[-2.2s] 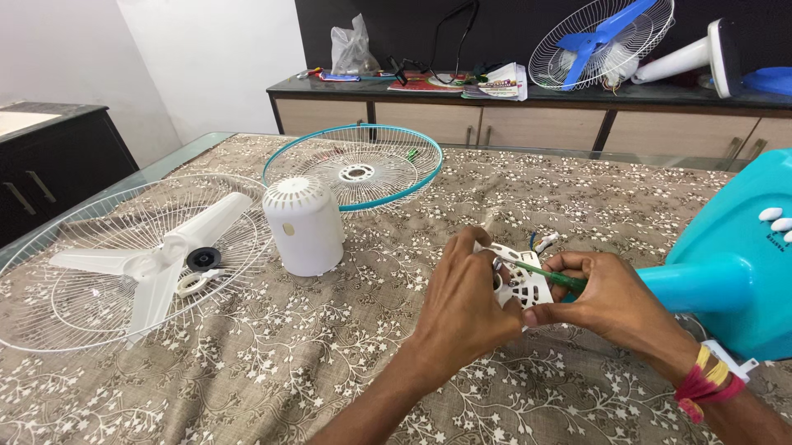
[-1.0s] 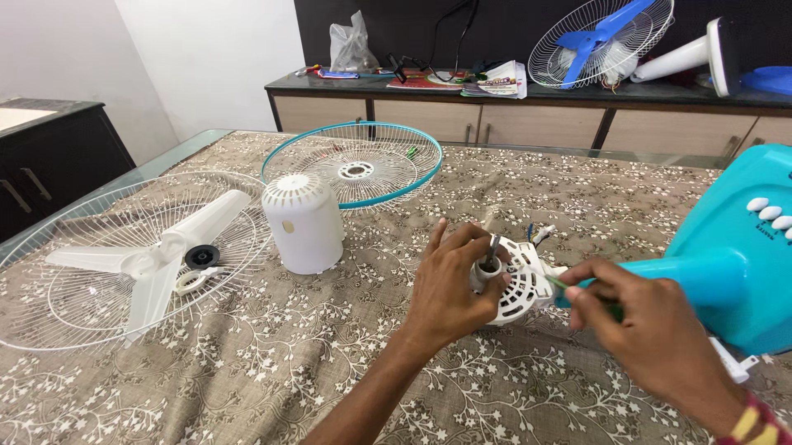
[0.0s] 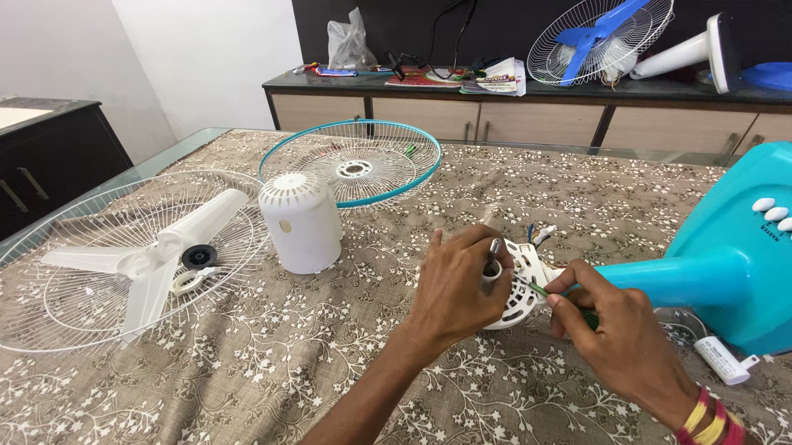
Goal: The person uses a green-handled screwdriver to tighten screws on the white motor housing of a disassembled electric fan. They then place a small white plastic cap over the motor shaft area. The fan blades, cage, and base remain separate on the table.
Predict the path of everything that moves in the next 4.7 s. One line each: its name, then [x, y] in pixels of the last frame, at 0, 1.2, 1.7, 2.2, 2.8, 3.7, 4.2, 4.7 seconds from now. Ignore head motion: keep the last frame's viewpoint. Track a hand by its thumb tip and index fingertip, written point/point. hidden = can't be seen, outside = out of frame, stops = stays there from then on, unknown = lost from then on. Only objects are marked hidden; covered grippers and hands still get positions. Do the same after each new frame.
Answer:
green-handled screwdriver: [564, 305] [564, 301] [564, 299] [566, 290] stops
left hand: [503, 270]/[501, 271] [498, 285]/[501, 271] [506, 277]/[503, 266] [504, 273]/[499, 263] [516, 265]/[505, 258] [502, 284]/[499, 273] [506, 270]/[507, 261] [509, 267]/[503, 257]
right hand: [546, 294]/[556, 296] [541, 292]/[556, 299] [544, 289]/[558, 296] [543, 285]/[560, 294] [542, 285]/[557, 289] [544, 281]/[560, 287] [543, 286]/[557, 277] [541, 284]/[556, 282]

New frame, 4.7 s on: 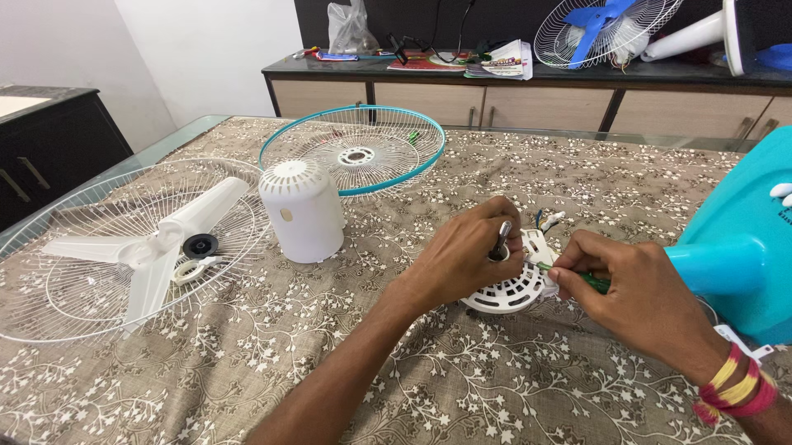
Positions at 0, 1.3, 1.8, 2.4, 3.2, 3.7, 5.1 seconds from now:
green-handled screwdriver: [577, 277] [578, 272] [593, 242] [537, 232] [537, 227] [525, 194] [549, 204]
left hand: [516, 257]/[509, 247] [523, 278]/[513, 241] [527, 302]/[508, 243] [523, 298]/[506, 236] [521, 297]/[504, 237] [522, 295]/[498, 228] [512, 264]/[509, 240]
right hand: [549, 274]/[564, 272] [555, 271]/[560, 268] [557, 253]/[556, 235] [552, 246]/[525, 223] [542, 238]/[525, 202] [508, 204]/[510, 187] [549, 206]/[538, 166]

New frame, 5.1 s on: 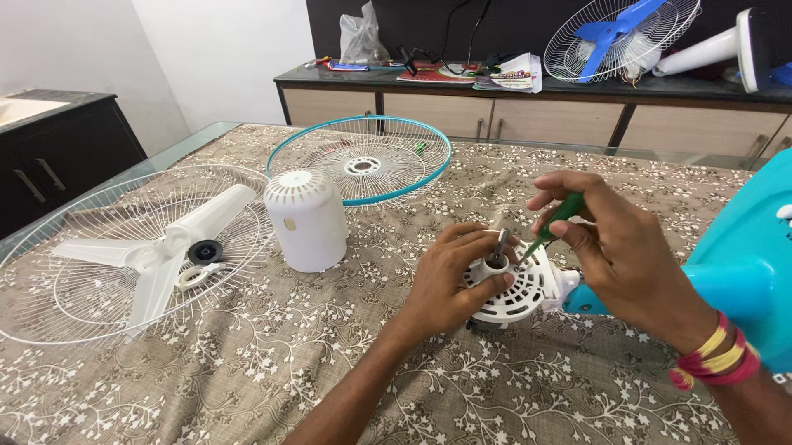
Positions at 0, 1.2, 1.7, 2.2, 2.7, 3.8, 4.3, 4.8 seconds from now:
right hand: [552, 226]/[542, 185] [556, 228]/[540, 153] [551, 230]/[540, 160] [530, 237]/[545, 170] [548, 219]/[560, 168] [546, 222]/[560, 190] [553, 215]/[559, 194] [559, 212]/[584, 194]

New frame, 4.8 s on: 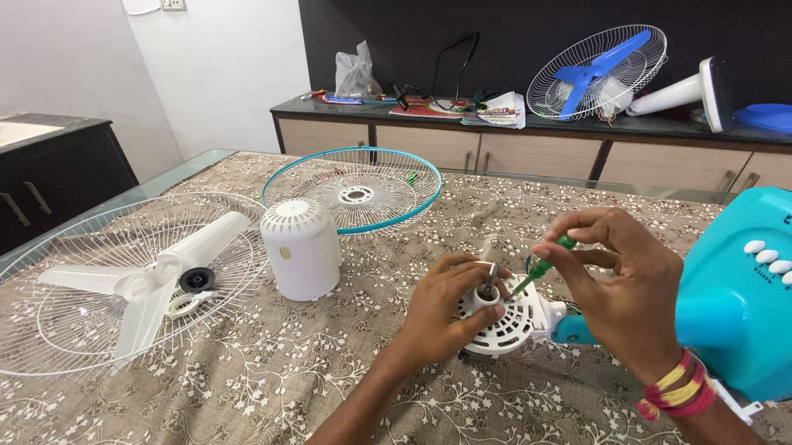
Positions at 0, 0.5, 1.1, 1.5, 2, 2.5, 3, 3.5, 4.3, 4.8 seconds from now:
green-handled screwdriver: [543, 263] [532, 261] [536, 261] [538, 261] [535, 264] [525, 268] [524, 263] [588, 271] hidden hidden
left hand: [501, 315]/[502, 293] [502, 314]/[503, 286] [502, 315]/[502, 289] [501, 313]/[501, 285] [503, 314]/[502, 286] [504, 312]/[500, 276] [502, 315]/[501, 288] [504, 313]/[500, 288] [502, 314]/[500, 273] [500, 322]/[500, 274]
right hand: [543, 248]/[565, 232] [524, 260]/[548, 232] [522, 261]/[519, 227] [519, 264]/[518, 219] [523, 263]/[517, 221] [523, 261]/[511, 224] [533, 259]/[512, 226] [573, 261]/[569, 245] [514, 427]/[501, 413] [533, 400]/[522, 388]

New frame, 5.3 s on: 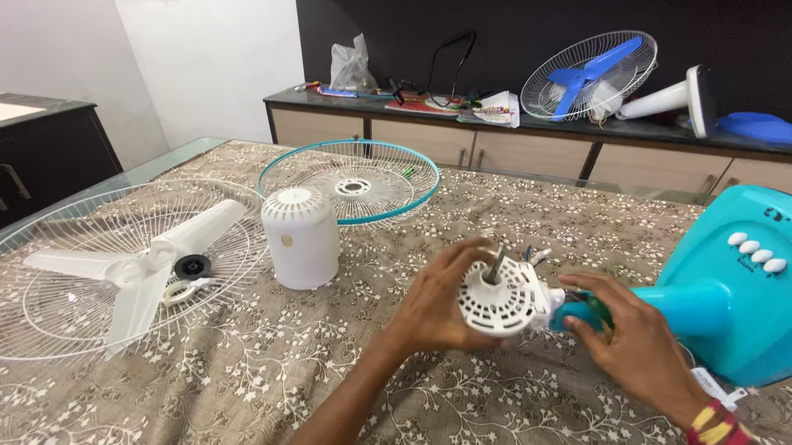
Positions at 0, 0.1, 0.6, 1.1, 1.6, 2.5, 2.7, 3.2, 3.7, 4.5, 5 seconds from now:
green-handled screwdriver: [594, 304] [583, 312] [574, 310] [594, 303] [587, 239] [550, 251] [546, 246] [537, 252] [539, 247] [522, 233] [533, 238]
teal fan body with white motor housing: [500, 297] [490, 286] [481, 278] [483, 274] [486, 281] [490, 290] stops
left hand: [503, 349]/[492, 269] [504, 326]/[471, 242] [479, 293]/[444, 244] [488, 304]/[453, 248] [501, 314]/[450, 253] [508, 338]/[460, 257] [505, 336]/[459, 259] [506, 337]/[460, 261] [505, 339]/[457, 258] [498, 333]/[458, 256] [497, 331]/[457, 258]
right hand: [557, 321]/[559, 274] [552, 334]/[557, 272] [547, 320]/[549, 269] [572, 303]/[580, 261] [604, 217]/[587, 213] [556, 238]/[550, 214] [550, 239]/[546, 202] [538, 243]/[541, 207] [543, 240]/[540, 198] [508, 232]/[521, 193] [536, 214]/[554, 199]

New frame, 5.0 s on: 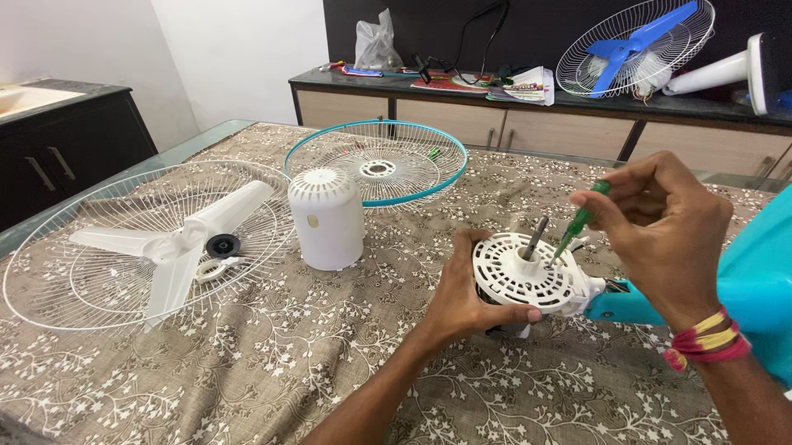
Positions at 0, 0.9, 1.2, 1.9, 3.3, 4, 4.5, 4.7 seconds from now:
green-handled screwdriver: [578, 220] [575, 222] [579, 226] [567, 223] [704, 191] [636, 290] [634, 288] [658, 276]
left hand: [534, 316]/[491, 240] [536, 317]/[492, 240] [537, 316]/[492, 240] [536, 317]/[493, 241] [539, 325]/[501, 233] [539, 317]/[506, 243] stops
right hand: [582, 194]/[603, 179] [587, 200]/[575, 175] [575, 202]/[575, 169] [568, 203]/[564, 181] [667, 202]/[667, 196] [612, 323]/[603, 272] [611, 327]/[598, 268] [615, 305]/[615, 258]

